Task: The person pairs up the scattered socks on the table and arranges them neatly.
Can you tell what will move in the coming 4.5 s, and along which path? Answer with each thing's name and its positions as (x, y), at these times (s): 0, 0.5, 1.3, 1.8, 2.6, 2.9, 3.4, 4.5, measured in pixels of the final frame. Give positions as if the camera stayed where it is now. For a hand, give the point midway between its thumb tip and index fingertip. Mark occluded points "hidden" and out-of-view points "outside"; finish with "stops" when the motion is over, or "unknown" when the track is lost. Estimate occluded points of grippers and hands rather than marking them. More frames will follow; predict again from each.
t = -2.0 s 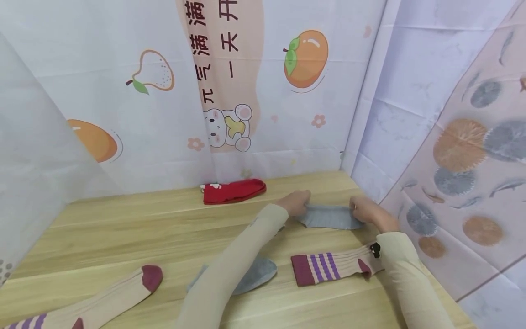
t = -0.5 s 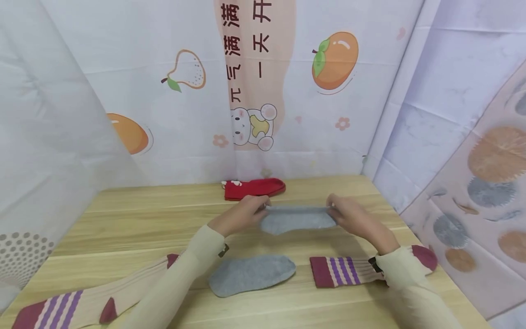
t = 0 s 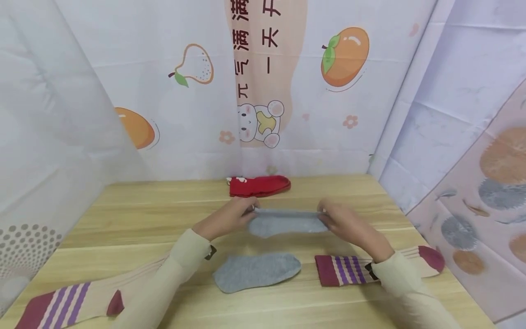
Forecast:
gray ankle sock: (287, 223) (271, 237) (255, 263) (257, 266) (256, 259) (257, 251) (256, 233) (260, 203)
left hand: (257, 216) (238, 231) (226, 257) (232, 255) (254, 288) (254, 278) (256, 255) (257, 218)
right hand: (319, 217) (305, 230) (287, 252) (285, 253) (269, 279) (268, 269) (267, 253) (263, 218)

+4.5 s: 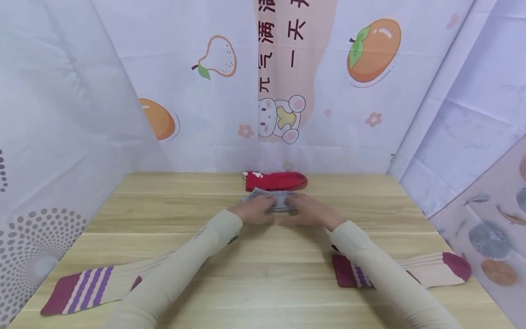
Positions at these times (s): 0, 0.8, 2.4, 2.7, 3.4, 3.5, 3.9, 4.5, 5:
beige sock with purple stripes: (128, 278) (128, 278) (142, 279) (142, 280) (168, 252) (174, 251) (211, 245) (259, 247) (269, 256)
left hand: (274, 215) (251, 218) (92, 276) (92, 274) (120, 249) (127, 247) (161, 244) (215, 239) (232, 244)
right hand: (280, 215) (263, 226) (196, 262) (198, 262) (224, 239) (233, 239) (270, 234) (318, 235) (325, 246)

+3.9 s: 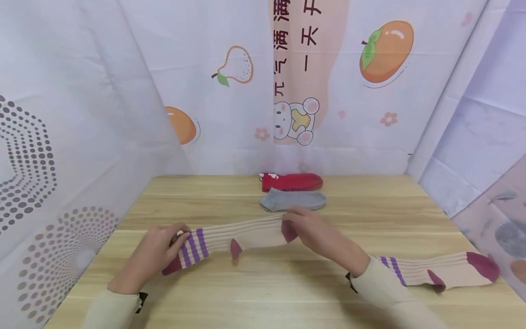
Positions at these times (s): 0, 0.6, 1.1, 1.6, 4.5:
beige sock with purple stripes: (231, 239) (276, 241) (286, 251) (281, 252) (281, 252)
beige sock with purple stripes: (428, 271) (428, 271) (428, 271) (428, 271) (416, 246)
left hand: (185, 238) (234, 234) (250, 241) (250, 238) (374, 243)
right hand: (286, 231) (333, 232) (340, 243) (346, 244) (462, 231)

